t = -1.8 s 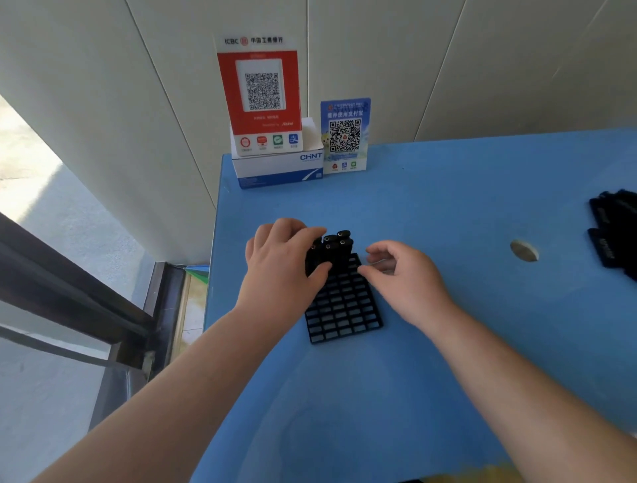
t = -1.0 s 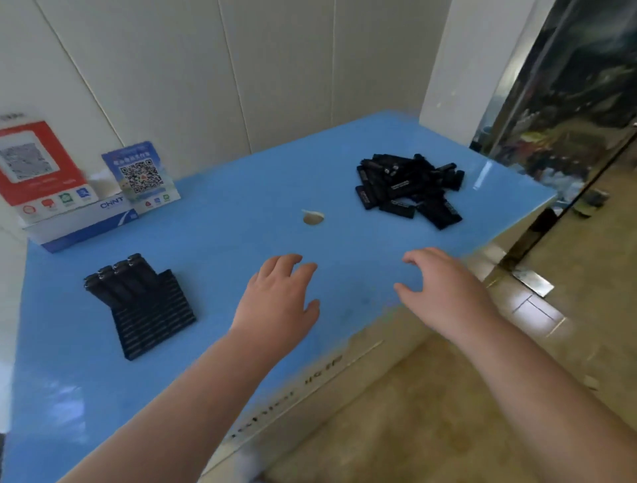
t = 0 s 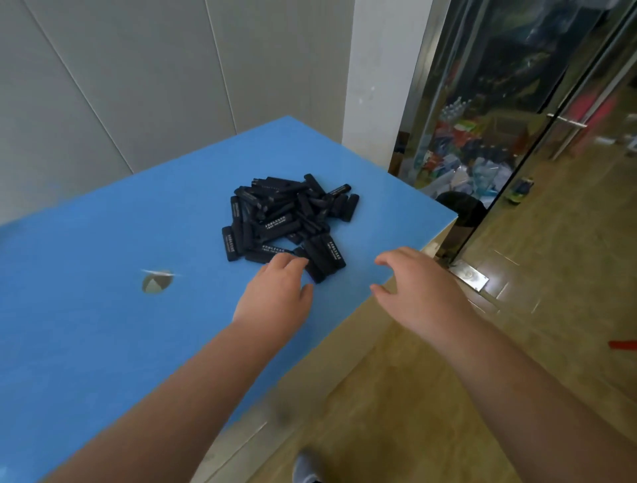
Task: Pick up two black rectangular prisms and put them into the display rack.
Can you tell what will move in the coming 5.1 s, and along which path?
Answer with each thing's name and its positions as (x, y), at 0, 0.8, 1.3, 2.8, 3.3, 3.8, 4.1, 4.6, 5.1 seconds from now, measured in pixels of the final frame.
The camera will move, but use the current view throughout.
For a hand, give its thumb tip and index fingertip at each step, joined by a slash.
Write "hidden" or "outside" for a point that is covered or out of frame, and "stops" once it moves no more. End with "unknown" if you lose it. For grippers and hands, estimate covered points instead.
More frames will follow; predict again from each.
black rectangular lighter: (310, 265) (310, 250) (302, 245) (229, 339) outside outside outside outside outside
black rectangular lighter: (333, 251) (333, 251) (334, 242) (278, 286) outside outside outside outside outside
left hand: (309, 281)/(305, 257) (316, 254)/(302, 253) (305, 256)/(308, 260) (235, 342)/(232, 326) outside outside outside outside outside
right hand: (372, 278)/(375, 254) (351, 244)/(346, 232) (334, 245)/(345, 242) (279, 283)/(273, 285) outside outside outside outside outside

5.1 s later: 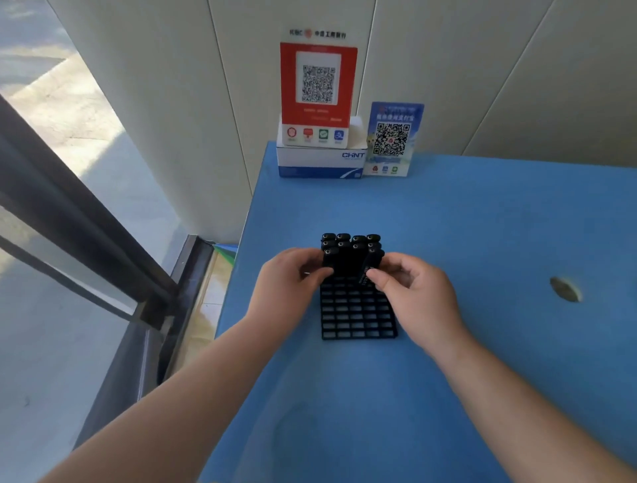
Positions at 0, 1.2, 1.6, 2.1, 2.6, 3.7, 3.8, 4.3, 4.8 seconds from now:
black rectangular lighter: (371, 264) (347, 268) stops
left hand: (327, 270)/(330, 265) (325, 271)/(322, 268) (334, 279)/(324, 282) (459, 365)/(455, 320) outside outside outside outside outside
right hand: (369, 272)/(368, 266) (352, 268)/(345, 267) (372, 287)/(374, 276) (598, 414)/(610, 381) outside outside outside outside outside

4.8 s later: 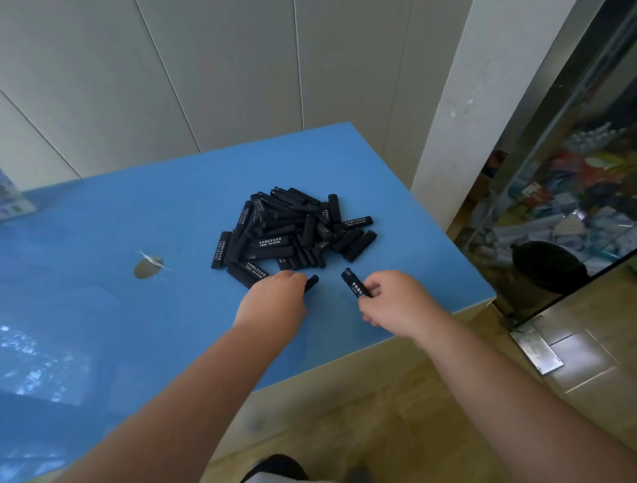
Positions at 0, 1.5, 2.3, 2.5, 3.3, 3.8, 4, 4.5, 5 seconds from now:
black rectangular lighter: (310, 284) outside outside outside outside outside outside outside outside
black rectangular lighter: (356, 285) outside outside outside outside outside outside outside outside
left hand: (292, 294)/(298, 292) outside outside outside outside outside outside outside outside
right hand: (366, 299)/(366, 303) outside outside outside outside outside outside outside outside

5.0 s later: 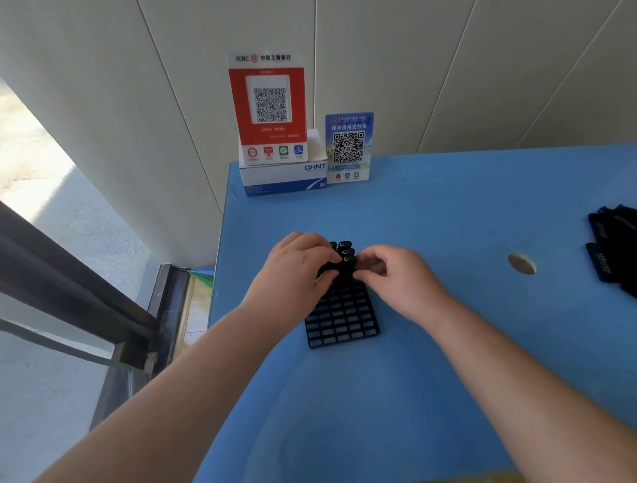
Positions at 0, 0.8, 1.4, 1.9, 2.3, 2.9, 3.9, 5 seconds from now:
left hand: (332, 271)/(336, 257) (515, 368)/(510, 313) outside outside outside outside outside outside
right hand: (356, 274)/(355, 266) (631, 406)/outside outside outside outside outside outside outside

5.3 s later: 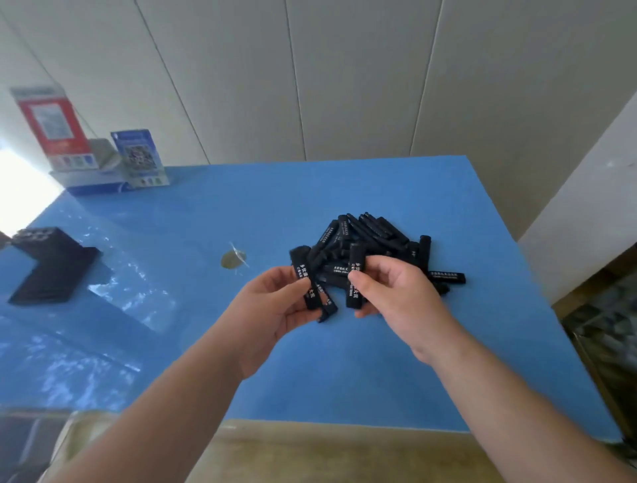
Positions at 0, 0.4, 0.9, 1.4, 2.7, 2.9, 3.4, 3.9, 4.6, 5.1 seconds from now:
black rectangular lighter: (306, 279) (120, 326) outside outside (24, 256) stops
black rectangular lighter: (355, 276) (184, 312) outside outside (28, 252) (29, 253) stops
left hand: (308, 282)/(312, 280) (125, 337)/(135, 324) outside outside (23, 265)/(20, 262) (24, 265)/(22, 262) (22, 264)/(18, 263) outside (88, 356)/(117, 315) (215, 396)/(241, 350)
right hand: (352, 272)/(342, 272) (178, 313)/(178, 307) outside outside (33, 260)/(26, 254) (34, 259)/(30, 254) (39, 261)/(34, 260) (43, 269)/(42, 257) (139, 434)/(179, 399) outside/(311, 442)

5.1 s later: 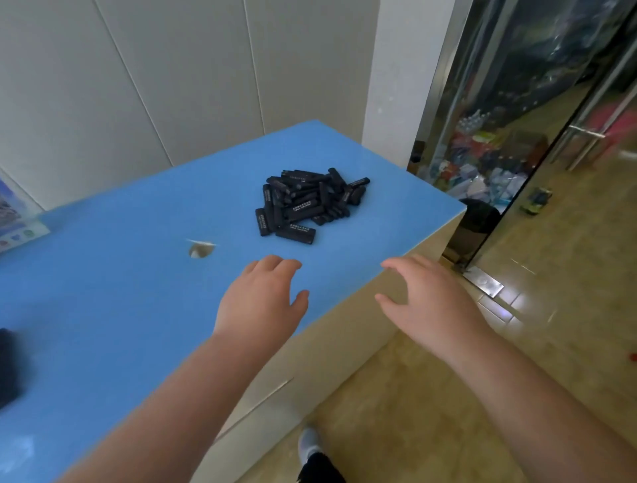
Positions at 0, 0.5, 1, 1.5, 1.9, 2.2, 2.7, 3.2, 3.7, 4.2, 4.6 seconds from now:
black rectangular lighter: hidden hidden hidden (342, 180) (329, 171) (348, 167) (353, 186) (290, 228) (124, 398) outside outside
black rectangular lighter: (355, 196) (355, 196) (355, 196) (355, 196) (347, 200) (385, 192) (373, 191) (319, 209) (181, 338) (23, 454) outside
left hand: (306, 284)/(298, 254) (337, 217)/(334, 202) (353, 195)/(343, 196) (346, 184)/(337, 189) (337, 176)/(330, 192) (351, 173)/(350, 185) (361, 193)/(357, 195) (295, 230)/(298, 232) (139, 401)/(132, 391) outside outside
right hand: (376, 288)/(380, 255) (387, 220)/(390, 201) (380, 201)/(378, 187) (367, 197)/(364, 188) (361, 198)/(366, 197) (391, 190)/(389, 189) (384, 190)/(377, 185) (327, 209)/(323, 212) (187, 352)/(171, 353) outside outside

